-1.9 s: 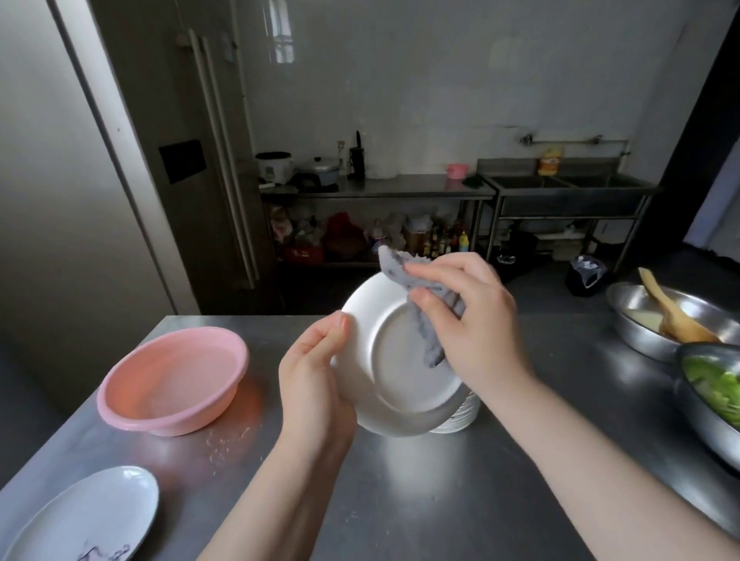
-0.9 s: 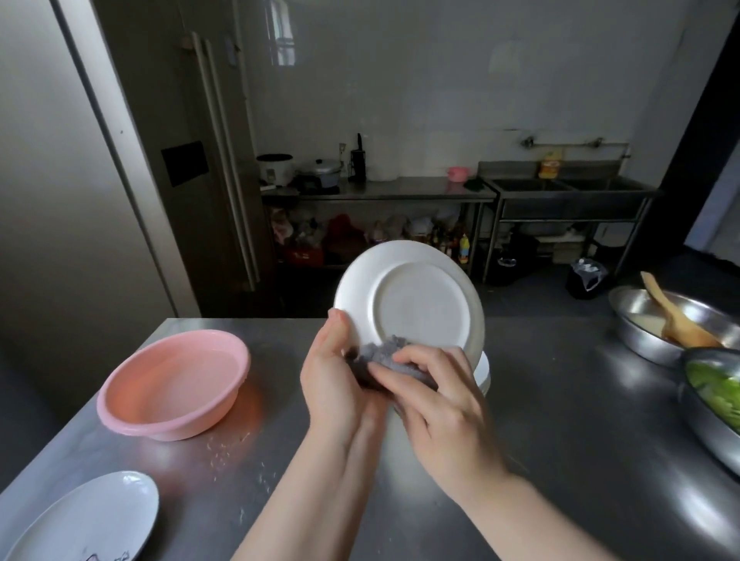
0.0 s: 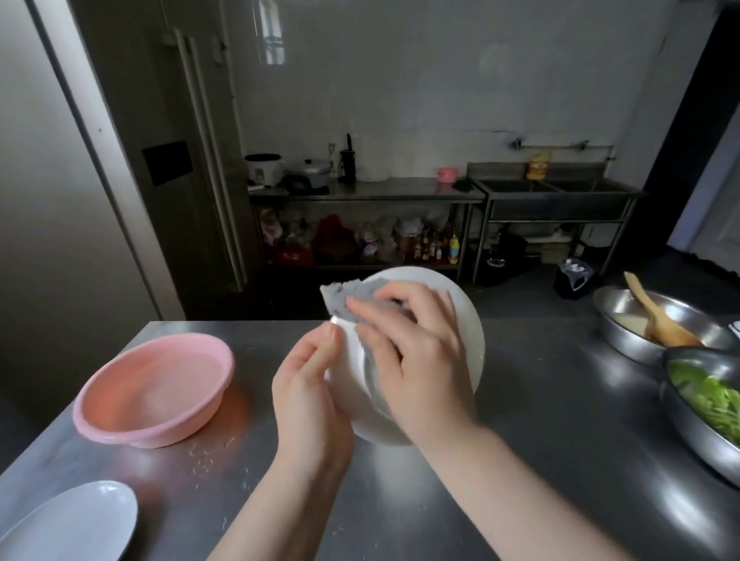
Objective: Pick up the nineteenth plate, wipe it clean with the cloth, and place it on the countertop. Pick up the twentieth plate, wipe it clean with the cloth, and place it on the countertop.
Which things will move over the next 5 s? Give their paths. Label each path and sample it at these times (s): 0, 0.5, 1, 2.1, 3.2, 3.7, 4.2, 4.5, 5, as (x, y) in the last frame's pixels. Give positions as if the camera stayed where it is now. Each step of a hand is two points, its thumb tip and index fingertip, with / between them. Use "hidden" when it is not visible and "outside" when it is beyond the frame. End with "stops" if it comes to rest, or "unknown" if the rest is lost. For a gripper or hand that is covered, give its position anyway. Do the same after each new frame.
white plate with calligraphy: (405, 354) (376, 337) (374, 330) (423, 361) (425, 353) stops
white plate with calligraphy: (67, 530) (67, 530) (67, 530) (67, 530) (67, 530) (67, 530) (67, 530) (57, 552) outside
gray cloth: (361, 303) (449, 323) (358, 392) (522, 442) (382, 499) outside outside outside outside
left hand: (340, 331)/(359, 334) (304, 321)/(325, 315) (306, 322)/(346, 330) (436, 377)/(435, 380) (255, 529)/(259, 509) outside outside outside outside
right hand: (370, 321)/(356, 298) (443, 304)/(434, 283) (365, 411)/(350, 384) (520, 437)/(522, 414) (372, 502)/(366, 475) outside outside outside outside

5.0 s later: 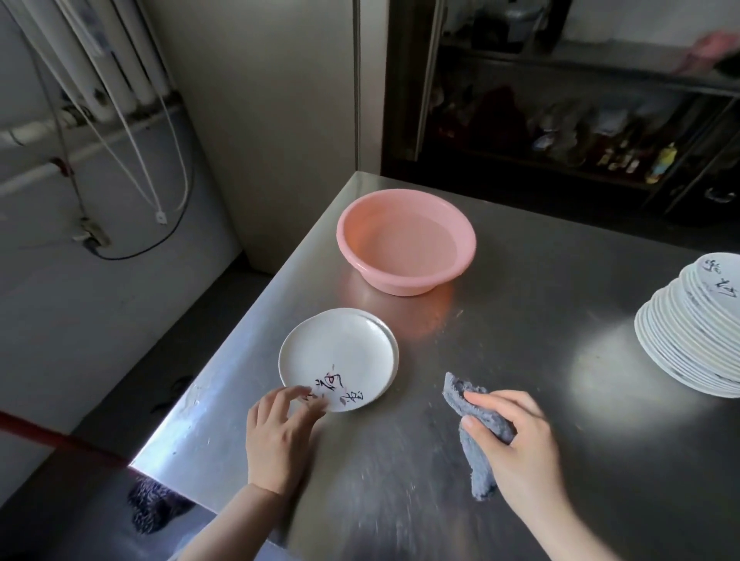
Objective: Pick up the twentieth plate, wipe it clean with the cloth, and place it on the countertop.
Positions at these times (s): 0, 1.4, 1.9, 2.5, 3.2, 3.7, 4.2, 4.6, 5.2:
white plate with calligraphy: (336, 360) (411, 357) (676, 511) (686, 536) (683, 535) (673, 536) (697, 548) (704, 554) (710, 560)
gray cloth: (476, 428) (545, 412) outside outside outside (707, 480) (725, 489) (707, 485) (723, 491)
left hand: (318, 411)/(322, 403) (361, 368)/(356, 349) (623, 494)/(631, 482) (655, 486)/(646, 464) (639, 491)/(649, 485) (645, 468)/(643, 458) (648, 484)/(653, 481) (655, 485)/(658, 485) (649, 529)/(649, 535)
right hand: (465, 422)/(463, 403) (535, 406)/(537, 385) outside outside outside/(727, 504) (734, 496)/(706, 479) outside/(719, 487) (733, 501)/(704, 483) outside/(721, 491)

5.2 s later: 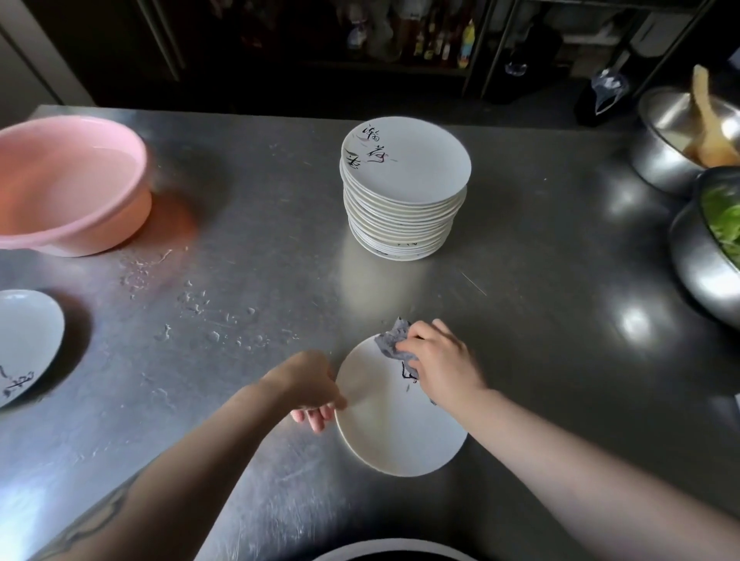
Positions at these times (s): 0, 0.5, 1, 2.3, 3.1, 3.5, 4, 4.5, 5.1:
white plate with calligraphy: (400, 405) (392, 395) (390, 393) (381, 383) (373, 358) (368, 304) (410, 185) (370, 73) (370, 95)
gray cloth: (398, 346) (396, 341) (392, 341) (447, 425) (473, 394) (477, 331) (390, 142) outside (321, 7)
left hand: (338, 404)/(329, 412) (333, 377)/(322, 380) (334, 376)/(323, 381) (358, 439)/(360, 429) (365, 385)/(364, 383) (314, 282)/(324, 289) (289, 168)/(309, 191) (235, 51)/(251, 52) (276, 26)/(295, 45)
right hand: (414, 354)/(399, 346) (415, 351)/(397, 341) (404, 348)/(392, 339) (443, 416)/(431, 399) (467, 383)/(465, 359) (467, 320)/(466, 291) (396, 156)/(369, 89) outside (337, 35)/outside

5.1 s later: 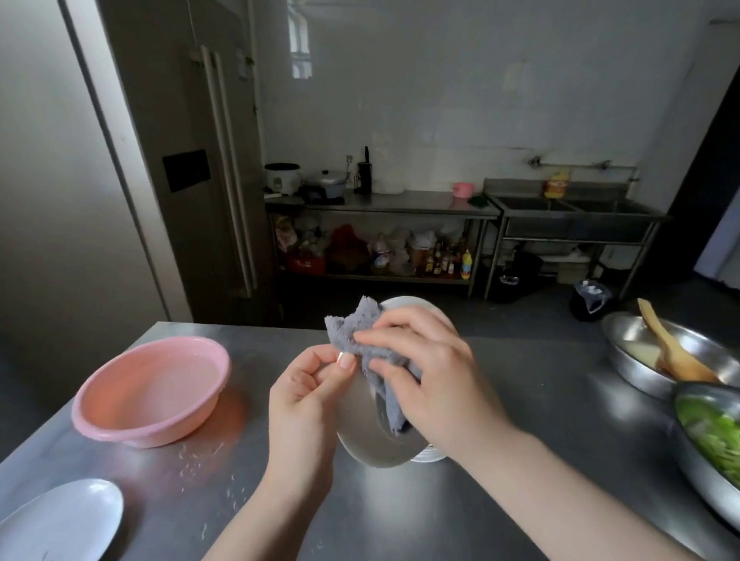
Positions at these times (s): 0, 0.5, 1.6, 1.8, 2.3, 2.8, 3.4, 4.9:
white plate with calligraphy: (393, 384) (380, 353) (394, 367) (413, 389) (404, 401) (382, 363) (394, 383) (420, 377)
gray cloth: (372, 352) (465, 379) (485, 362) (448, 339) (381, 374) (444, 426) (460, 394) (528, 475)
left hand: (353, 358)/(359, 361) (313, 353)/(332, 346) (326, 365)/(345, 361) (354, 376)/(368, 371) (368, 378)/(377, 384) (320, 364)/(338, 358) (326, 378)/(347, 378) (438, 406)/(440, 401)
right hand: (378, 359)/(359, 334) (459, 379)/(450, 355) (480, 349)/(475, 327) (443, 326)/(432, 306) (385, 376)/(368, 355) (442, 419)/(436, 394) (458, 378)/(456, 354) (521, 466)/(520, 443)

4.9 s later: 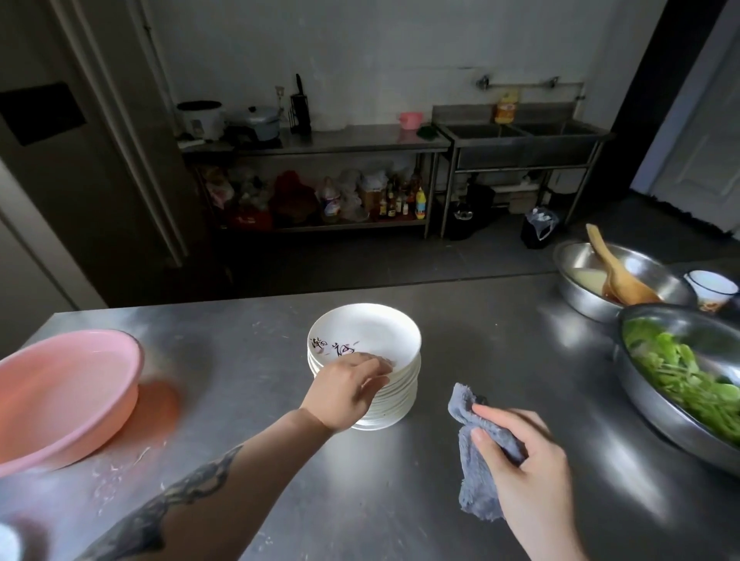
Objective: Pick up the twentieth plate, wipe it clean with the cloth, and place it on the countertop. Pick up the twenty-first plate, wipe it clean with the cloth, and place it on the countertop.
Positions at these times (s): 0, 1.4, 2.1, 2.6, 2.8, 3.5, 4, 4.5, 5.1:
white plate with calligraphy: (7, 544) (7, 544) outside outside outside outside outside outside outside
gray cloth: (480, 449) outside outside outside outside outside outside outside (388, 538)
left hand: (382, 377)/(385, 370) outside outside outside outside outside outside outside outside/(332, 552)
right hand: (473, 436)/(470, 416) outside outside outside outside outside outside/(384, 557) outside (406, 550)/(383, 536)

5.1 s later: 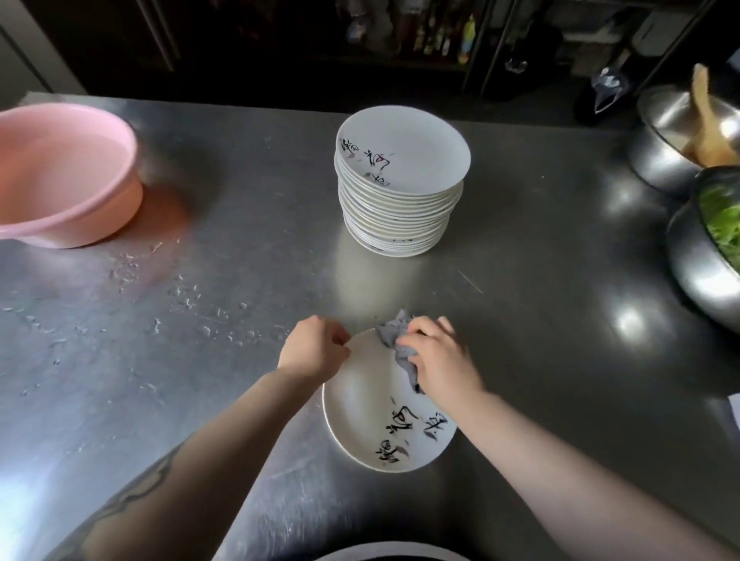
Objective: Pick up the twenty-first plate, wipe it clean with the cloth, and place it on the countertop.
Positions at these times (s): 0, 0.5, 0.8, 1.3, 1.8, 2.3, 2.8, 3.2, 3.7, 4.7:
white plate with calligraphy: (390, 400) (400, 396) (397, 399) (399, 393) (398, 395) (387, 381) (385, 374) (384, 372) (383, 376) (390, 325)
gray cloth: (401, 344) (407, 343) (393, 346) (397, 341) (404, 341) (406, 337) (398, 333) (420, 395) (441, 404) (473, 347)
left hand: (340, 355)/(347, 348) (340, 374)/(336, 371) (359, 352)/(347, 352) (342, 359)/(336, 368) (338, 375)/(332, 386) (335, 359)/(320, 374) (329, 350)/(321, 363) (320, 362)/(319, 375) (344, 404)/(335, 390) (379, 319)/(368, 320)
right hand: (417, 354)/(396, 341) (420, 350)/(399, 339) (404, 353)/(385, 342) (412, 349)/(391, 337) (418, 356)/(396, 342) (422, 348)/(399, 334) (414, 342)/(393, 329) (445, 393)/(413, 387) (444, 403)/(431, 382) (471, 342)/(470, 317)

